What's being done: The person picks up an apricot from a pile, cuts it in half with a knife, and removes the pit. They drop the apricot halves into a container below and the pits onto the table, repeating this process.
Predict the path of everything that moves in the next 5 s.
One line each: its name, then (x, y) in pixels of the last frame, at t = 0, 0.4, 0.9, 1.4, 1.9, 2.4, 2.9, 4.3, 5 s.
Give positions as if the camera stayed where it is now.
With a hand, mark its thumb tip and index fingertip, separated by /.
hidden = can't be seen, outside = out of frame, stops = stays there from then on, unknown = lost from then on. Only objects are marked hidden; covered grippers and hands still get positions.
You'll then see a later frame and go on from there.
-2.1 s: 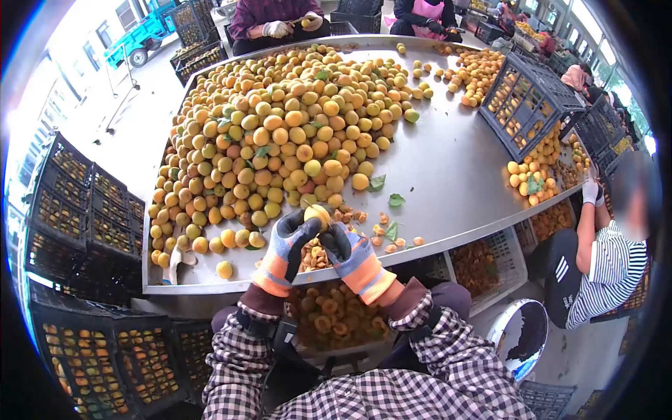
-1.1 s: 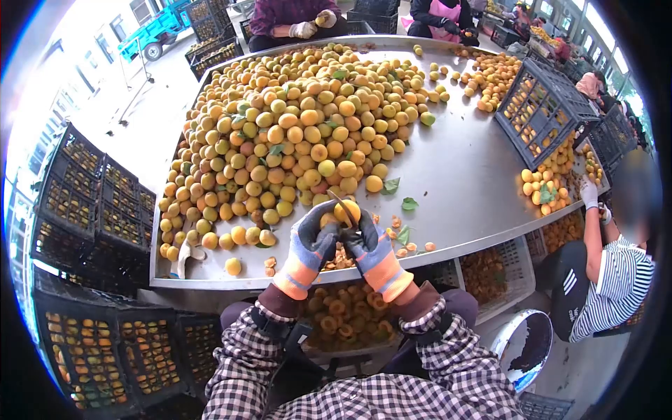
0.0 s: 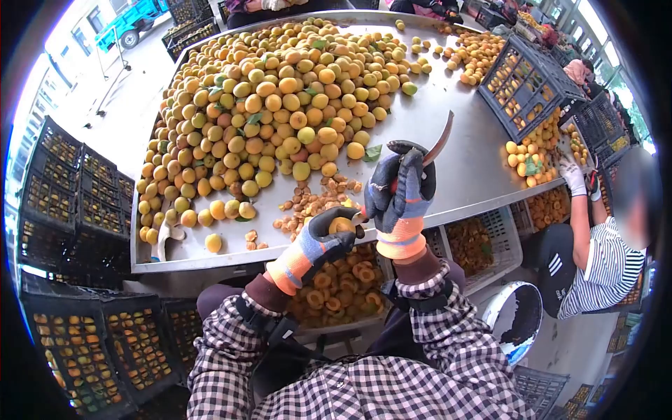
curved-blade knife: (425, 160) (402, 158) (389, 153) (401, 137) (415, 142) (401, 149) (358, 167) (300, 215) (309, 211)
yellow-orange apricot: (341, 227) (341, 222) (334, 221) (326, 220) hidden hidden hidden hidden hidden
orange apricot: (218, 210) (218, 210) (218, 210) (218, 210) (218, 210) (217, 203) (215, 196) (280, 206) (289, 206)
left hand: (355, 235)/(359, 214) (354, 230)/(354, 209) (346, 214)/(346, 195) (331, 217)/(345, 209) (318, 232)/(323, 214) (210, 214)/(210, 198) (224, 208)/(215, 182) (292, 224)/(289, 188) (300, 222)/(302, 190)
right hand: (410, 156)/(393, 147) (383, 160)/(371, 149) (378, 146)/(369, 148) (383, 138)/(383, 134) (401, 147)/(389, 142) (387, 152)/(378, 147) (348, 181)/(344, 174) (313, 232)/(309, 218) (314, 235)/(307, 218)

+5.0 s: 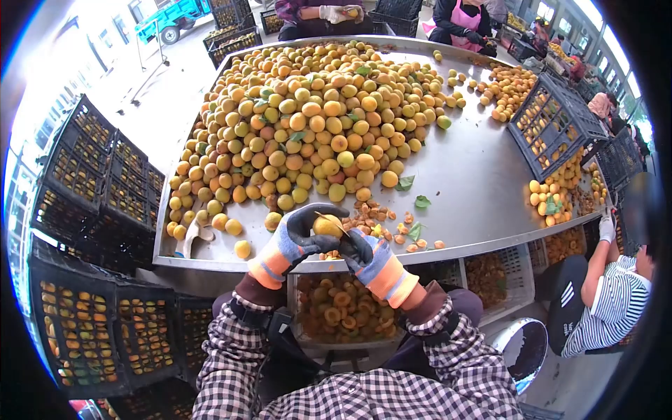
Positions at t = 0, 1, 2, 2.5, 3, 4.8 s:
curved-blade knife: (343, 232) (355, 224) (371, 211) (381, 261) (451, 203) hidden
orange apricot: (328, 226) (352, 210) (361, 205) (341, 230) (371, 250) hidden
left hand: (337, 242)/(341, 212) (345, 204)/(364, 210) (352, 215)/(355, 195) (348, 236)/(356, 217) (383, 260)/(385, 243) (352, 226)/(345, 221)
right hand: (345, 255)/(341, 238) (345, 239)/(349, 226) (359, 229)/(365, 198) (387, 279)/(376, 259) (434, 200)/(421, 189) (394, 182)/(397, 183)

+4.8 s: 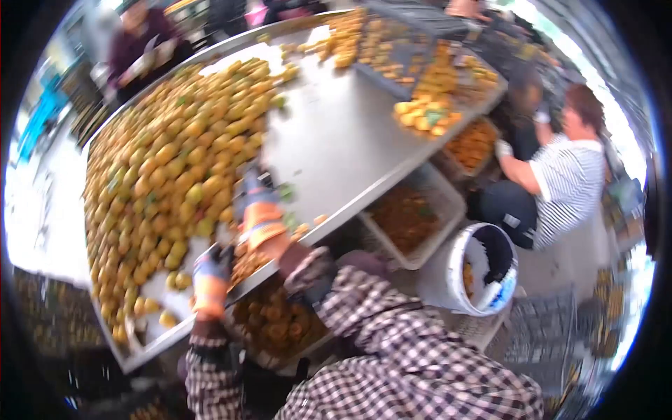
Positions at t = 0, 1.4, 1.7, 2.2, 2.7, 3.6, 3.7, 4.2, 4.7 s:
curved-blade knife: hidden (253, 179) (230, 210) (221, 250) (221, 251) (225, 247) (225, 246) (225, 249) (226, 254)
blemished greenish apricot: (184, 280) (196, 261) (191, 256) (194, 257) (193, 257) hidden hidden hidden hidden
yellow-green apricot: (173, 280) (173, 280) (173, 280) (173, 280) (173, 280) (169, 276) (168, 276) (193, 258) (199, 258)
left hand: (227, 251)/(222, 249) (191, 266)/(186, 250) (200, 265)/(192, 238) (212, 266)/(194, 236) (211, 265)/(196, 240) (171, 284)/(161, 267) (171, 283)/(161, 267) (196, 267)/(191, 244) (207, 268)/(196, 242)
right hand: (238, 191)/(245, 190) (244, 208)/(244, 212) (228, 234)/(223, 223) (234, 270)/(225, 256) (239, 272)/(230, 253) (239, 264)/(238, 255) (237, 264)/(237, 256) (242, 267)/(233, 254) (238, 274)/(229, 256)

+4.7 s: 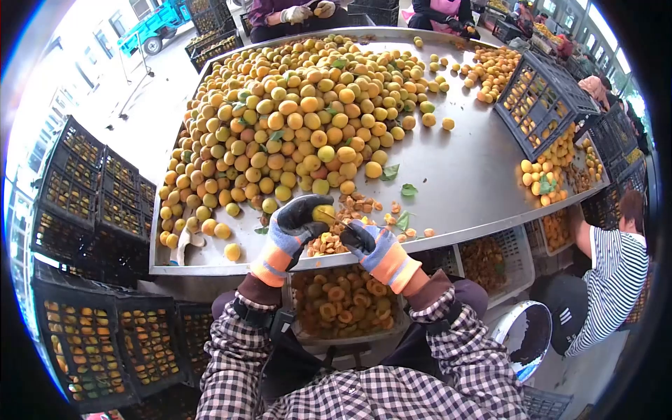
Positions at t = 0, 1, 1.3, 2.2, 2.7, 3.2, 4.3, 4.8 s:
curved-blade knife: (342, 223) (345, 220) hidden hidden hidden hidden (379, 191) (402, 185)
yellow-green apricot: (323, 215) (330, 214) (338, 208) (344, 205) (358, 196) (340, 194) (340, 208) (319, 224)
left hand: (327, 228)/(325, 199) (334, 225)/(341, 201) (331, 212)/(347, 196) (327, 196)/(346, 198) (341, 194)/(351, 188) (324, 196)/(327, 191) (325, 215)/(334, 204) (329, 234)/(330, 213)
right hand: (345, 246)/(344, 227) (343, 243)/(343, 224) (339, 243)/(337, 224) (341, 235)/(339, 220) (353, 222)/(359, 185) (344, 226)/(351, 195) (376, 223)/(373, 201) (364, 267)/(351, 247)

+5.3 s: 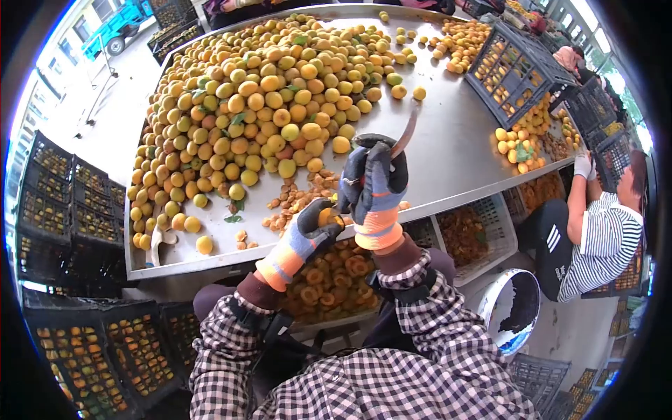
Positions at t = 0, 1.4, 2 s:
curved-blade knife: (400, 145) (380, 137) (364, 131)
left hand: (337, 228)/(333, 204) (330, 195)/(315, 186) (293, 246)/(294, 229)
right hand: (378, 148)/(362, 140) (375, 129)/(361, 139) (347, 138)/(341, 137)

